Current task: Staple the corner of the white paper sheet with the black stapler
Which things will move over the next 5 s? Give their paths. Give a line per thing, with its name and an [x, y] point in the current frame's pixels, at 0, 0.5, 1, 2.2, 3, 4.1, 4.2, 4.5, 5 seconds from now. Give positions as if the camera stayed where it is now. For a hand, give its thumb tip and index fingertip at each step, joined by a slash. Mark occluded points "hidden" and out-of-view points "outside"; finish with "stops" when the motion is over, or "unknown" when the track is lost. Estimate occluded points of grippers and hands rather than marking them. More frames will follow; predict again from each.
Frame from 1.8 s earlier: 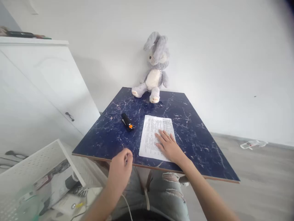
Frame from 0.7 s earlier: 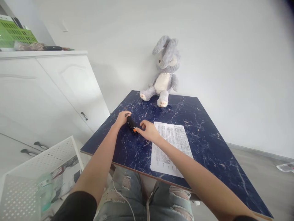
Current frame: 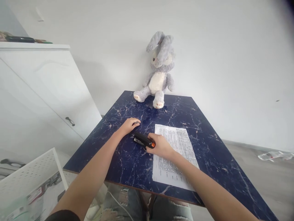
black stapler with orange button: [144, 141] [161, 132] [150, 136] [151, 129] [153, 127] [156, 137] [156, 136] [156, 136] [160, 132]
white printed paper sheet: [175, 155] [175, 155] [154, 157] [154, 154] stops
left hand: [140, 124]/[142, 124] [140, 123]/[141, 124] [136, 127]/[138, 124] [139, 115]/[143, 119] [143, 123]/[145, 122] unknown
right hand: [149, 147]/[151, 143] [162, 139]/[161, 137] [153, 143]/[155, 142] [158, 134]/[150, 126] [161, 131]/[152, 125] [156, 141]/[157, 137] [156, 140]/[158, 137] [157, 139]/[157, 136] [161, 136]/[161, 132]

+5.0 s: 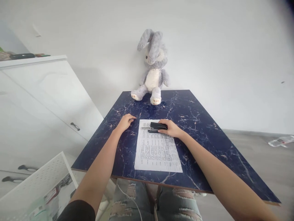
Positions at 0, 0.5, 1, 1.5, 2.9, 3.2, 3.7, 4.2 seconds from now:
black stapler with orange button: [158, 128] [158, 127] [158, 127] [158, 127] [154, 131] [153, 132] [149, 133] [157, 123]
left hand: [133, 120]/[136, 119] [138, 115]/[139, 114] [149, 125]/[149, 123] [150, 129]/[150, 128] [143, 124]/[143, 123] [129, 117]/[127, 116] [130, 119]/[131, 119] [130, 118]/[131, 117]
right hand: [159, 131]/[158, 128] [159, 130]/[159, 128] [159, 130]/[159, 127] [159, 130]/[159, 127] [154, 135]/[156, 132] [153, 137]/[156, 134] [148, 137]/[151, 134] [156, 125]/[160, 125]

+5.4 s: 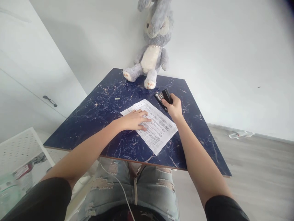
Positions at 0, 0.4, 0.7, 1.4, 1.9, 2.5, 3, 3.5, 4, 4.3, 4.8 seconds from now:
black stapler with orange button: [164, 99] [152, 107] [149, 112] [147, 118] [147, 118] [147, 118] [143, 114] [158, 107] [143, 116] [143, 117] [141, 113]
white printed paper sheet: [151, 125] [147, 128] [140, 131] [137, 132] stops
left hand: [145, 126]/[152, 122] [139, 117]/[140, 113] [136, 118]/[136, 114] [116, 100]/[120, 97] [123, 96]/[126, 95] [113, 99]/[114, 98] [135, 106]/[139, 104] [134, 106]/[141, 104] [133, 95]/[139, 103] [133, 94]/[139, 103] [131, 93]/[135, 99]
right hand: [163, 100]/[166, 100] [152, 109]/[156, 108] [149, 114]/[152, 112] [156, 102]/[153, 110] [157, 99]/[155, 109] [149, 117]/[150, 117] [142, 118]/[144, 115] [155, 108]/[158, 107] [144, 118]/[139, 114] [151, 121]/[142, 114] [143, 117]/[136, 111]

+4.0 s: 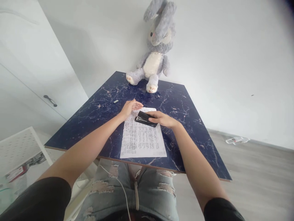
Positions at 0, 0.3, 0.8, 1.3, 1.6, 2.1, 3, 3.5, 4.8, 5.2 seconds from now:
black stapler with orange button: [146, 118] [146, 120] [144, 115] [144, 108] [147, 114] [146, 120] [146, 120] [144, 118] [149, 115] [150, 114]
left hand: [137, 98]/[142, 106] [137, 97]/[142, 106] [135, 96]/[139, 102] [140, 104]/[140, 102] [134, 96]/[132, 96] [148, 114]/[144, 105] [123, 98]/[124, 98] [136, 103]/[136, 102] [140, 116]/[140, 115] [136, 116]/[139, 112]
right hand: [147, 121]/[142, 116] [154, 123]/[145, 116] [146, 120]/[139, 113] [148, 112]/[140, 107] [148, 117]/[146, 112] [147, 115]/[142, 112] [166, 104]/[166, 105] [145, 122]/[147, 120] [148, 118]/[150, 116] [148, 117]/[151, 116]

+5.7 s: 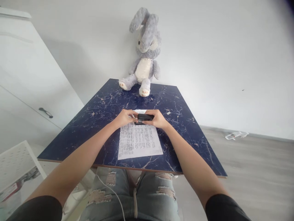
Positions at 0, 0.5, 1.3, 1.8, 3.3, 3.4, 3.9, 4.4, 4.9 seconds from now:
black stapler with orange button: [145, 118] [159, 114] [153, 116] [152, 114] [144, 122] [144, 121] [164, 130] stops
white printed paper sheet: [139, 136] [134, 133] [139, 140] [139, 140] [139, 140] [144, 138] [163, 145] [143, 136] [116, 131]
left hand: [139, 120]/[139, 117] [139, 121]/[140, 113] [145, 128]/[146, 118] [145, 127]/[144, 117] [133, 112]/[136, 112] [133, 112]/[136, 112] [131, 110]/[134, 110] [91, 95]/[92, 105] [84, 94]/[91, 108]
right hand: [143, 121]/[146, 119] [158, 117]/[161, 116] [151, 109]/[152, 115] [148, 116]/[150, 116] [143, 125]/[143, 124] [143, 125]/[143, 124] [171, 117]/[167, 121] [142, 112]/[145, 107] [116, 109]/[113, 103]

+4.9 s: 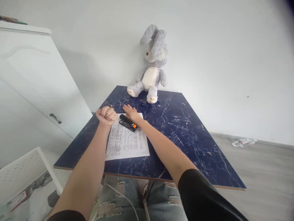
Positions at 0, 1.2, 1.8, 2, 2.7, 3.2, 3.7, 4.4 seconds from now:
black stapler with orange button: [128, 123] [150, 128] [150, 128] [150, 128] [151, 118] [153, 126] [159, 129] [159, 129]
white printed paper sheet: [127, 137] [151, 142] stops
left hand: [99, 102]/[104, 114] [137, 114]/[140, 113] [137, 112]/[139, 112] [138, 112]/[140, 113] [146, 113]/[147, 115] [148, 112]/[145, 110] [158, 122]/[153, 118] [136, 118]/[134, 116]
right hand: [125, 115]/[122, 109] [157, 132]/[152, 130] [157, 130]/[152, 129] [155, 131]/[151, 127] [157, 121]/[150, 119] [152, 129]/[154, 126] [158, 123]/[156, 116] [176, 117]/[175, 115]

